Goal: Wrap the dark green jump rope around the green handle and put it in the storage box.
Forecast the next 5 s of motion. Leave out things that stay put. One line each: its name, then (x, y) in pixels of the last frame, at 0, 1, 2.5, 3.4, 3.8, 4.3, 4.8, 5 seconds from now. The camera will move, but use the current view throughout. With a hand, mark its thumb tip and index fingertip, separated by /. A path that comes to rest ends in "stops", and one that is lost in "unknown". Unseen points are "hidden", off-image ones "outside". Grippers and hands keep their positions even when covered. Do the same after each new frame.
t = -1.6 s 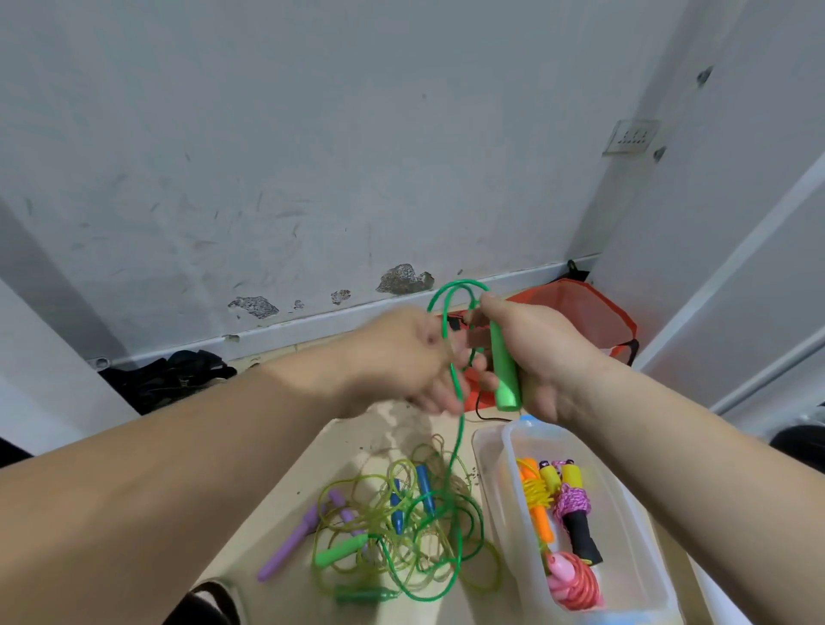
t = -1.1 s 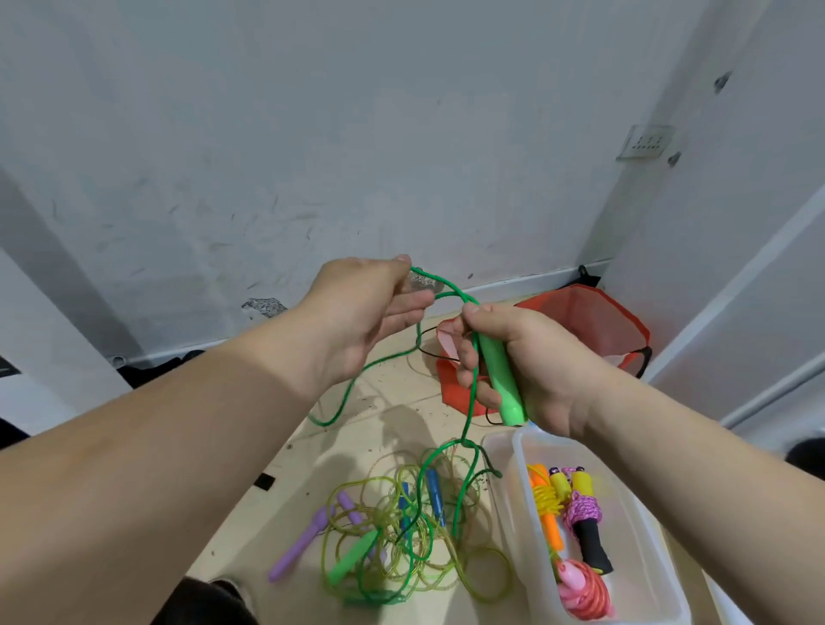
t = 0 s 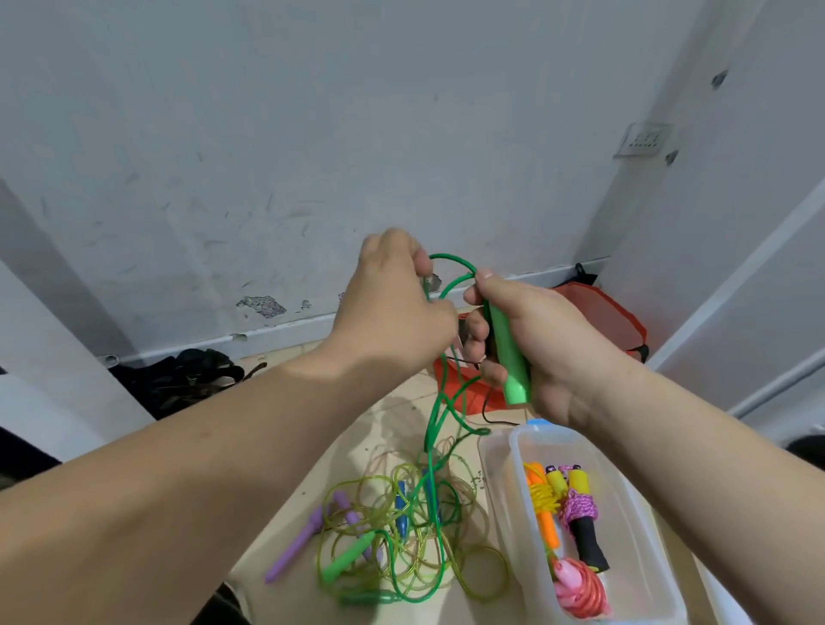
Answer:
dark green jump rope with green handles: (477, 354) (478, 358) (483, 354) (482, 352) (495, 350) (477, 350) (495, 358) (480, 359)
left hand: (438, 304)/(429, 276) (453, 293)/(453, 306) (396, 239)/(416, 257) (429, 281)/(441, 299) (477, 308)/(472, 340) (431, 264)/(431, 283) (460, 283)/(475, 296) (409, 243)/(420, 257)
right hand: (477, 279)/(468, 300) (445, 326)/(438, 334) (458, 303)/(455, 337) (477, 280)/(476, 307) (505, 266)/(481, 287) (479, 276)/(472, 304) (493, 281)/(461, 310) (464, 296)/(444, 331)

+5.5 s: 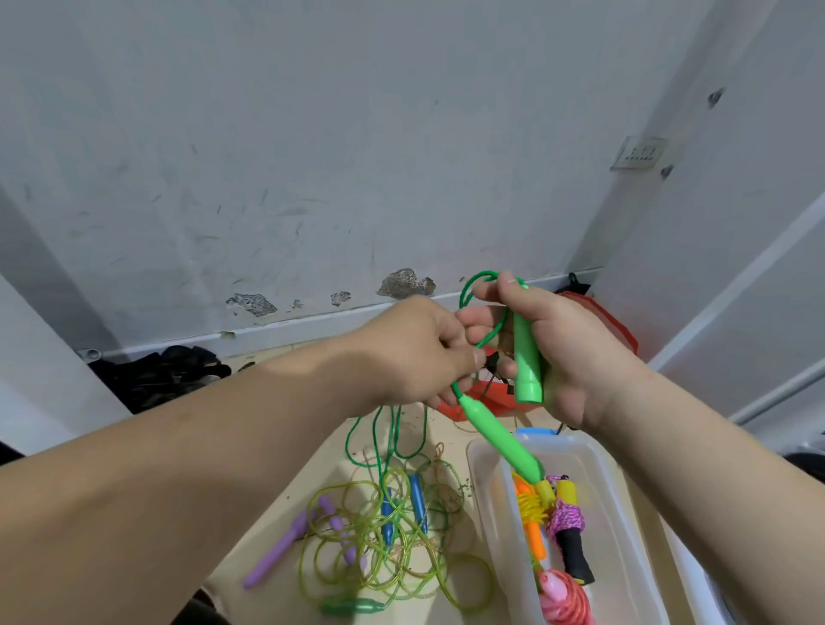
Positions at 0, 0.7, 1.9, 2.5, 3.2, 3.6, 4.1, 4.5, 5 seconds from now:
dark green jump rope with green handles: (492, 374) (489, 383) (480, 328) (487, 340) (486, 332) (469, 386) (471, 329) (511, 340) (464, 355)
left hand: (476, 355)/(462, 382) (464, 297)/(459, 305) (429, 284)/(432, 309) (454, 357)/(451, 362) (507, 361)/(489, 373) (481, 343)/(461, 332) (461, 311)/(468, 320) (490, 361)/(459, 380) (464, 312)/(459, 319)
right hand: (496, 276)/(473, 294) (430, 380)/(446, 364) (467, 304)/(463, 327) (473, 341)/(483, 346) (496, 291)/(503, 355) (478, 324)/(500, 381) (500, 267)/(488, 340) (552, 318)/(544, 345) (485, 283)/(503, 350)

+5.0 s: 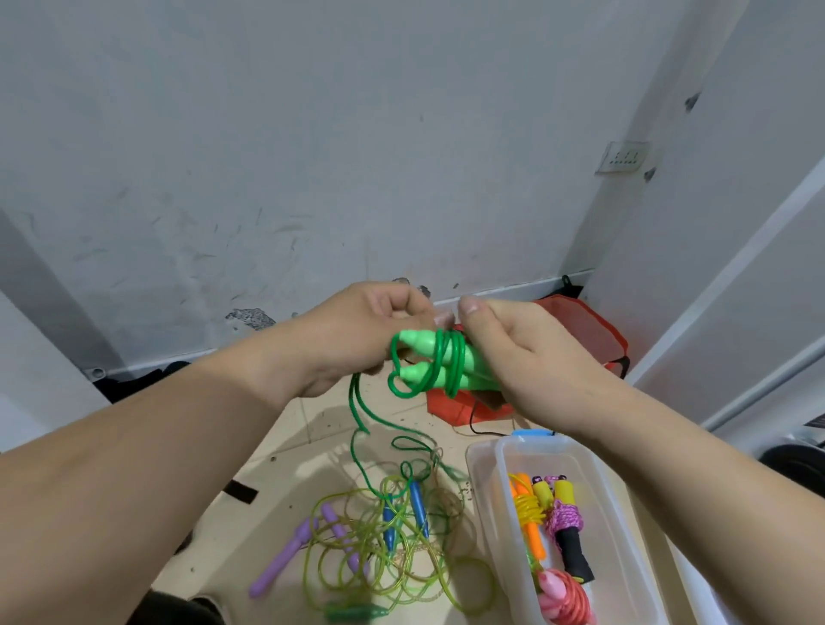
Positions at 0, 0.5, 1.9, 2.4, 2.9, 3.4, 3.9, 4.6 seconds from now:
dark green jump rope with green handles: (446, 362) (508, 332) (464, 374) (492, 317) (476, 386) (491, 317) (475, 373) (523, 326)
left hand: (446, 322)/(442, 328) (488, 388)/(470, 409) (458, 305)/(460, 322) (472, 354)/(475, 381) (472, 354)/(466, 366) (463, 348)/(463, 381) (462, 339)/(459, 347) (497, 388)/(480, 420)
right hand: (462, 295)/(481, 356) (542, 304)/(528, 333) (479, 288)/(511, 364) (533, 267)/(506, 327) (497, 327)/(504, 366) (521, 286)/(501, 314) (492, 321)/(506, 362) (552, 310)/(527, 325)

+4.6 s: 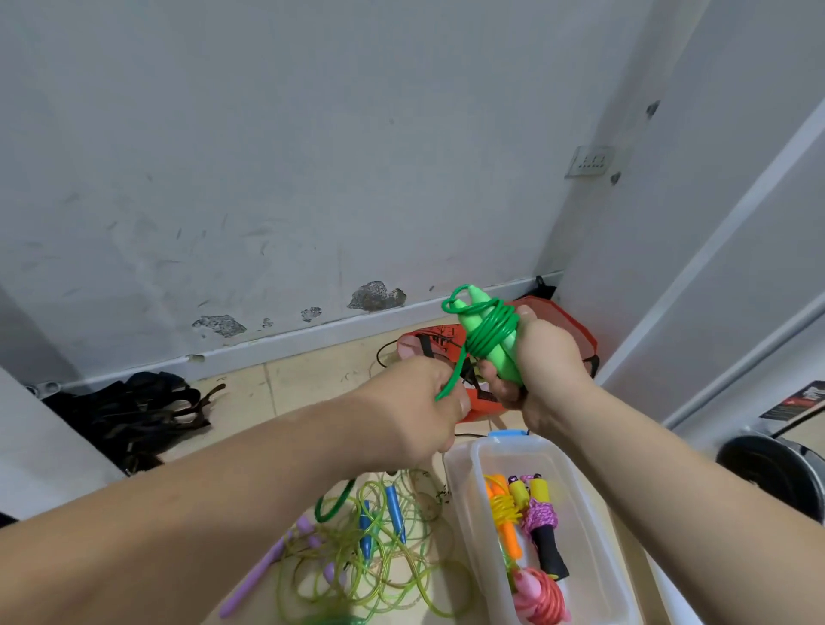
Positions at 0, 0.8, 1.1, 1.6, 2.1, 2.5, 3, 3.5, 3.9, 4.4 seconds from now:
dark green jump rope with green handles: (490, 330) (422, 372) (440, 341) (486, 341) (491, 356) (457, 356) (433, 358) (427, 332) (440, 342) (437, 332)
left hand: (465, 393)/(446, 426) (404, 322)/(400, 333) (405, 337)/(414, 353) (401, 358)/(410, 342) (429, 387)/(439, 392) (433, 328)/(439, 348) (435, 327)/(439, 330) (427, 303)/(425, 295) (428, 309)/(433, 306) (419, 309)/(426, 300)
right hand: (519, 313)/(494, 329) (419, 308)/(408, 365) (427, 306)/(415, 301) (482, 299)/(473, 336) (486, 315)/(485, 336) (462, 304)/(458, 344) (446, 298)/(435, 362) (425, 308)/(411, 283) (415, 347)/(420, 318) (410, 339)/(427, 309)

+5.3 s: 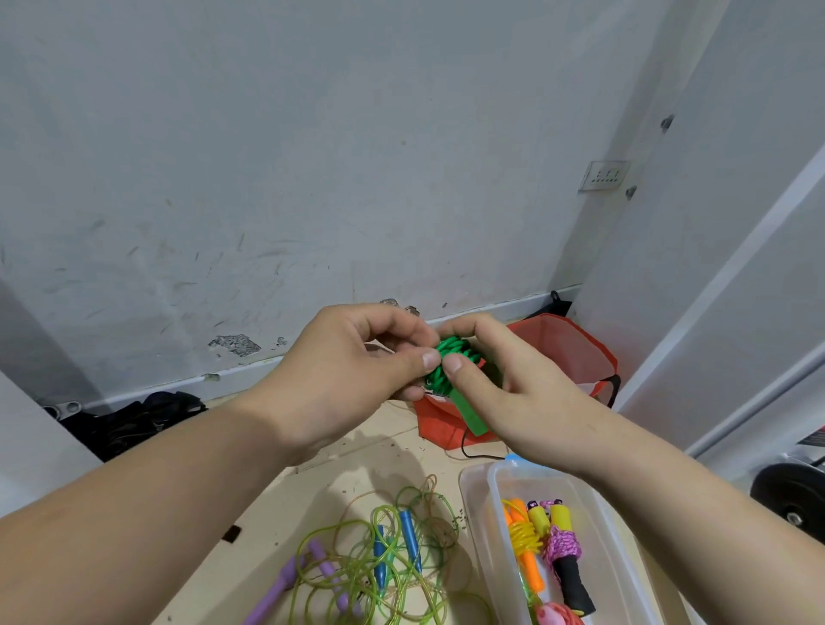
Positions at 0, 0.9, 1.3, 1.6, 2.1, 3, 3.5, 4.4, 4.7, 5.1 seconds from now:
dark green jump rope with green handles: (458, 371) (471, 350) (467, 357) (466, 354) (464, 359) (477, 374) (470, 373) (470, 377) (464, 375) (465, 368)
left hand: (430, 360)/(436, 349) (442, 338)/(447, 324) (443, 337)/(451, 325) (438, 327)/(456, 324) (440, 335)/(451, 325) (450, 374)/(449, 372) (437, 347)/(440, 344) (445, 357)/(445, 342) (438, 356)/(438, 347) (437, 346)/(436, 331)
right hand: (445, 359)/(431, 343) (461, 343)/(457, 319) (462, 336)/(448, 320) (461, 323)/(455, 310) (459, 325)/(454, 318) (458, 368)/(452, 352) (455, 358)/(446, 344) (448, 351)/(456, 342) (447, 351)/(450, 336) (448, 370)/(449, 337)

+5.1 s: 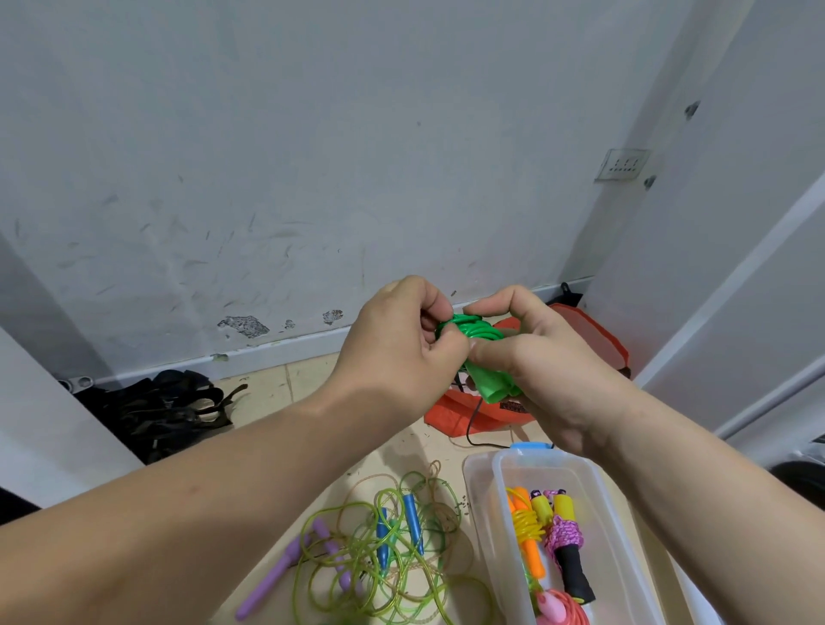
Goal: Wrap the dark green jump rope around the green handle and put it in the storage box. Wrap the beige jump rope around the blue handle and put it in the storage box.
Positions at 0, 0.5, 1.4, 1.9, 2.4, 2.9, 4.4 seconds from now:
dark green jump rope with green handles: (478, 350) (485, 352) (481, 351) (489, 323) (497, 362) (572, 528) (537, 555)
left hand: (450, 328)/(450, 312) (457, 335)/(467, 323) (455, 342)/(460, 347) (449, 300)/(453, 301) (464, 357)/(469, 358) (554, 557)/(561, 549) (383, 560)/(383, 550)
right hand: (461, 353)/(463, 319) (462, 370)/(466, 320) (475, 379)/(472, 325) (482, 350)/(492, 297) (477, 360)/(486, 342) (554, 538)/(565, 524) (407, 542)/(423, 536)

